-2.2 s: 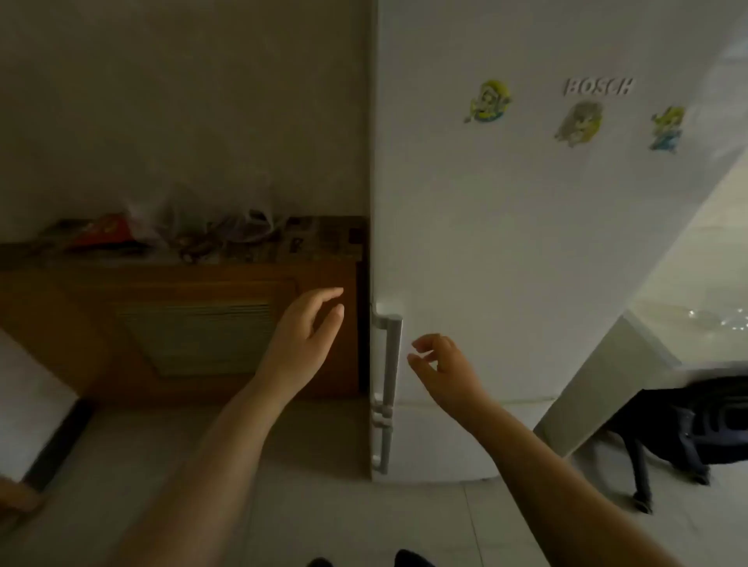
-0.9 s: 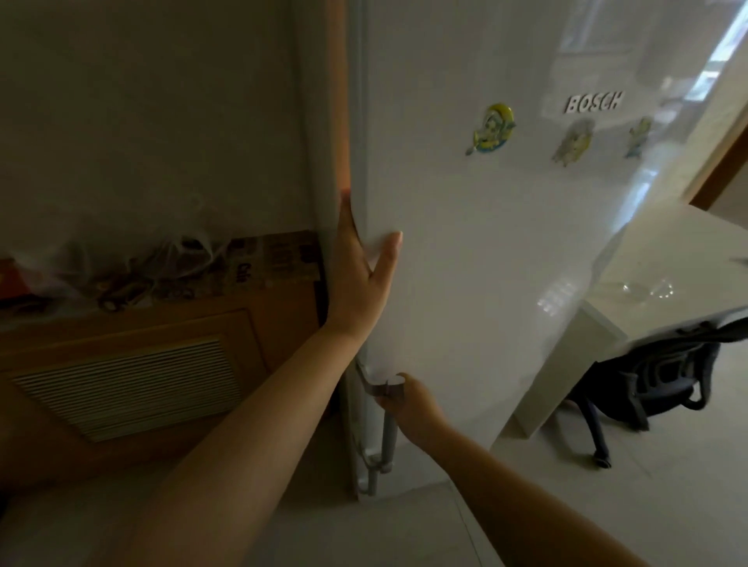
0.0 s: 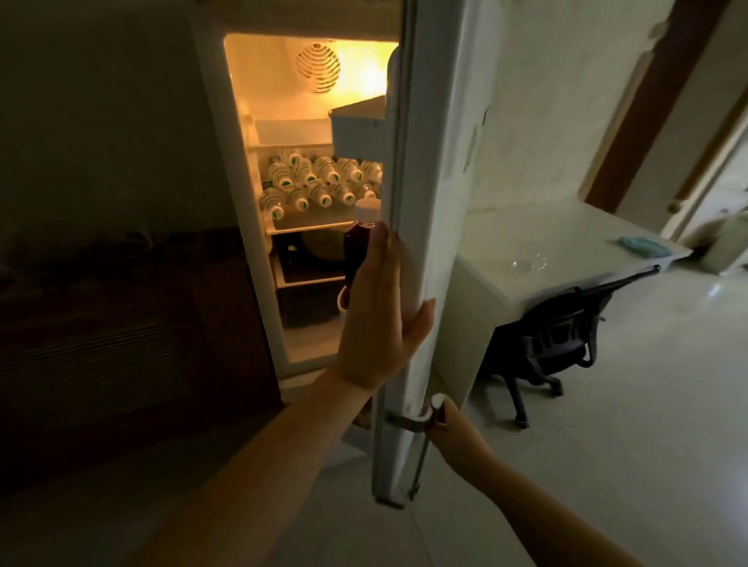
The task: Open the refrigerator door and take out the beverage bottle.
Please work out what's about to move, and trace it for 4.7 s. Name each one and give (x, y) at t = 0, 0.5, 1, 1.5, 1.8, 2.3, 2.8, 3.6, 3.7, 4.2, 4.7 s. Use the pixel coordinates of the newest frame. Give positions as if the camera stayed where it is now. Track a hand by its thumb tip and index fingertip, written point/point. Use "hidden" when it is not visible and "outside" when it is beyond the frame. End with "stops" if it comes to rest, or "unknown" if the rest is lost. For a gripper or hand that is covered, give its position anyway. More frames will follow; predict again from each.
white refrigerator door with stickers: (427, 240) (552, 239) (583, 244) (589, 237) (583, 234) (579, 235) (566, 241) (420, 341) stops
dark juice bottle: (360, 257) (360, 257) (360, 257) (360, 257) (588, 261) (585, 266) (558, 278) (601, 354) (635, 386) outside outside
white bottle cap: (368, 210) (368, 210) (368, 210) (368, 210) (607, 219) (603, 224) (573, 229) (642, 294) (681, 330) outside outside
left hand: (433, 297)/(387, 230) (620, 348)/(620, 272) (580, 350)/(595, 290) (596, 309)/(572, 239) (604, 305)/(581, 229) (589, 301)/(574, 223) (562, 297)/(543, 221) (617, 387)/(603, 280) (642, 421)/(635, 310) outside outside
right hand: (416, 417)/(418, 413) (542, 423)/(558, 396) (631, 363)/(635, 364) (656, 338)/(655, 350) (642, 340)/(655, 347) (641, 355)/(682, 331) (620, 350)/(648, 344) (637, 434)/(679, 402) (648, 465)/(686, 435) outside outside

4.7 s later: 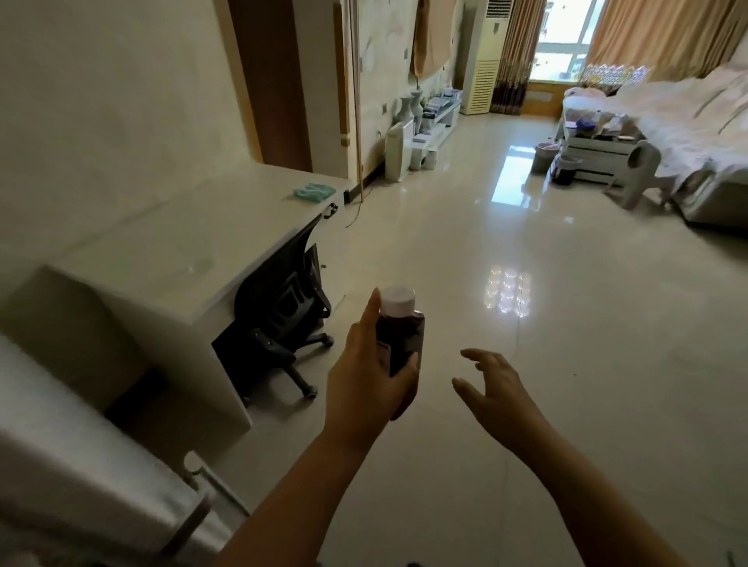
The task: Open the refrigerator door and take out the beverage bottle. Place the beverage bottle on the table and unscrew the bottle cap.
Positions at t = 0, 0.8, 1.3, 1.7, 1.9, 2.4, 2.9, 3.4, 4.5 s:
dark juice bottle: (397, 351) (304, 203) (251, 196) (178, 214) (150, 221) (154, 234) (155, 243) (150, 239) (148, 239)
white bottle cap: (397, 302) (294, 166) (245, 169) (171, 189) (141, 197) (142, 214) (142, 226) (134, 208) hidden
left hand: (418, 356)/(375, 287) (317, 221)/(282, 202) (261, 218)/(228, 196) (196, 234)/(161, 217) (167, 238)/(132, 224) (171, 247)/(139, 239) (171, 249)/(145, 254) (168, 246)/(147, 247) (163, 245)/(148, 246)
right hand: (452, 378)/(462, 348) (350, 235)/(349, 223) (282, 207)/(277, 202) (217, 210)/(212, 204) (193, 212)/(188, 207) (181, 217)/(174, 214) (159, 225)/(148, 222) (139, 236)/(130, 235) (128, 240)/(126, 242)

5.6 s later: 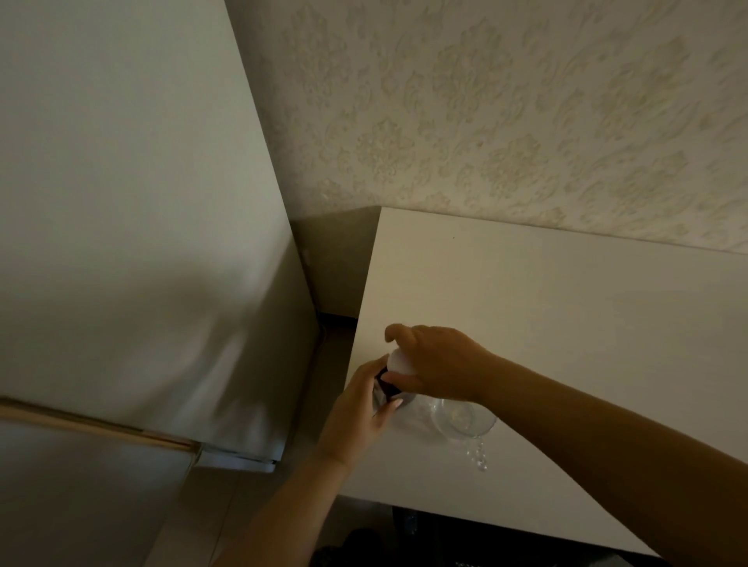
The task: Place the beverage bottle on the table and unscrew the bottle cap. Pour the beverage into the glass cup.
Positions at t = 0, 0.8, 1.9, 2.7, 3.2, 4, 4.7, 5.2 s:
dark juice bottle: (392, 388) (393, 391) (391, 388) (401, 382) (399, 381) (400, 380) (405, 384) (413, 378)
white bottle cap: (400, 364) (398, 365) (402, 365) (530, 398) (527, 408) (534, 411) stops
left hand: (404, 398)/(392, 360) (406, 400)/(396, 369) (409, 404)/(395, 358) (408, 402)/(386, 358) (406, 403)/(381, 357) (407, 404)/(388, 354) (409, 401)/(401, 357) (410, 400)/(413, 351)
right hand: (379, 373)/(381, 337) (375, 372)/(394, 341) (383, 370)/(395, 346) (522, 407)/(524, 380) (521, 421)/(523, 395) (485, 451)/(510, 416) (443, 433)/(490, 396) (442, 432)/(483, 388)

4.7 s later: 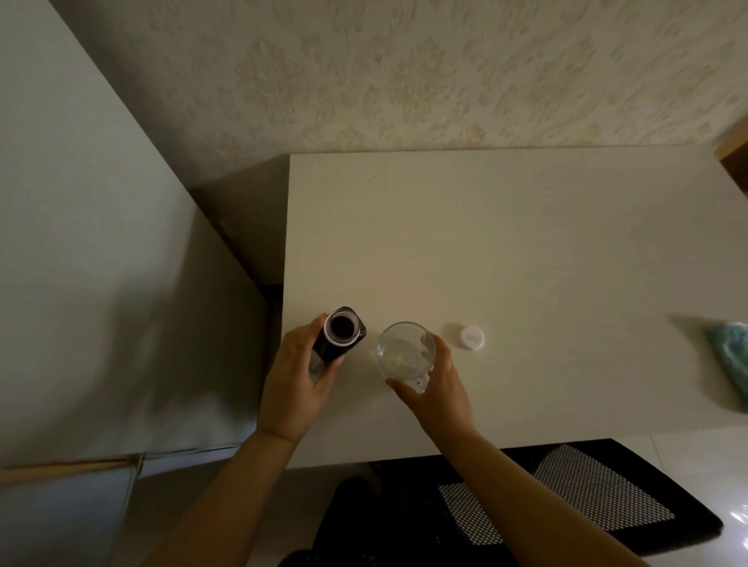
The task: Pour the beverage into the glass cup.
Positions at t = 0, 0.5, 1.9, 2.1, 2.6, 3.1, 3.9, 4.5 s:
dark juice bottle: (333, 343) (341, 334) (349, 309) (351, 308) (341, 301) (341, 297) (344, 296) (343, 288)
clear glass cup with handle: (404, 353) (402, 351) (413, 342) (415, 343) (414, 343) (414, 343) (417, 344) (419, 352)
left hand: (342, 359)/(323, 315) (344, 357)/(335, 306) (337, 341)/(354, 283) (337, 336)/(358, 282) (332, 332)/(357, 282) (329, 331)/(361, 280) (330, 328)/(369, 280) (334, 322)/(372, 277)
right hand: (385, 381)/(428, 333) (383, 381)/(420, 327) (393, 390)/(429, 314) (396, 390)/(430, 317) (394, 392)/(429, 316) (394, 390)/(430, 314) (397, 389)/(431, 315) (399, 398)/(433, 323)

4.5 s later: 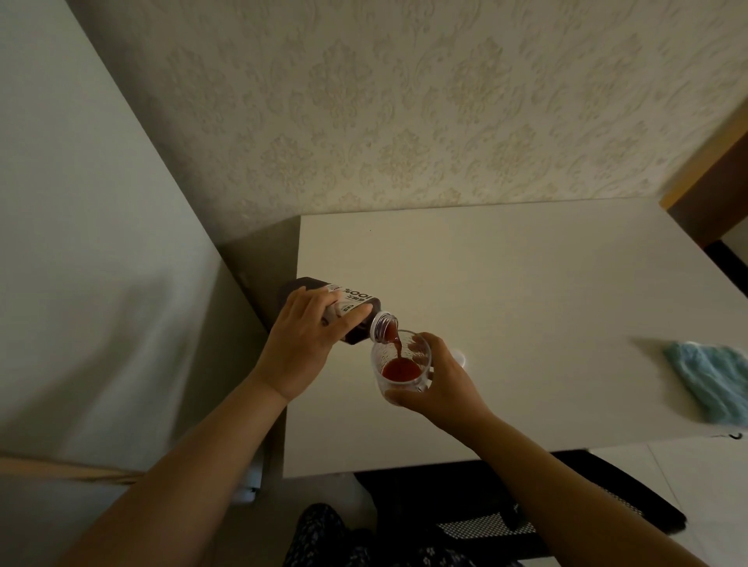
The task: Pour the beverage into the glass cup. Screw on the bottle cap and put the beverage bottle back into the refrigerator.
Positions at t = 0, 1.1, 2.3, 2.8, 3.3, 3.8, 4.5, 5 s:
dark juice bottle: (339, 307) (339, 310) (335, 357) (338, 360) stops
white bottle cap: (458, 359) (458, 359) (458, 359) (456, 359) (455, 358) (449, 352) (326, 338) (329, 338)
clear glass cup with handle: (402, 362) (403, 373) (402, 364) (399, 377) stops
left hand: (332, 337)/(359, 297) (334, 338)/(361, 298) (344, 374)/(325, 334) (347, 378)/(327, 339) (348, 378)/(324, 340) (348, 379)/(326, 340) (346, 374)/(324, 340) (344, 374)/(323, 336)
right hand: (383, 393)/(411, 336) (383, 403)/(411, 344) (388, 391)/(416, 351) (417, 395)/(437, 346) (444, 366)/(455, 341) (442, 353)/(446, 335) (323, 344)/(308, 323) (320, 345)/(317, 322)

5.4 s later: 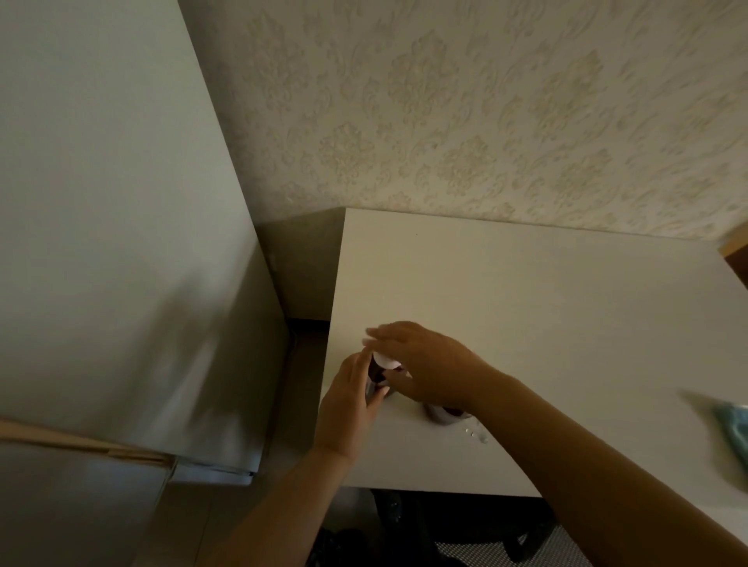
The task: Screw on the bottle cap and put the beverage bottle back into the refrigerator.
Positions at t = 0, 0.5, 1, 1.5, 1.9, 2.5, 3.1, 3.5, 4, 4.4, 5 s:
dark juice bottle: (381, 374) (380, 374) (381, 374) (381, 373) (380, 374) (380, 375) (383, 372) (337, 420) outside hidden hidden
white bottle cap: (387, 358) (385, 358) (384, 355) (385, 353) (386, 349) (384, 353) (388, 354) (340, 399) outside hidden hidden
left hand: (392, 389)/(376, 348) (392, 390)/(378, 347) (391, 386)/(376, 345) (389, 383)/(376, 341) (388, 382)/(376, 341) (391, 382)/(376, 341) (387, 387)/(376, 350) (346, 435)/(327, 395) outside unknown
right hand: (382, 372)/(360, 335) (387, 370)/(365, 336) (388, 363)/(371, 331) (387, 357)/(373, 328) (376, 356)/(376, 329) (380, 362)/(371, 330) (380, 386)/(390, 326) (364, 437)/(367, 371) outside unknown

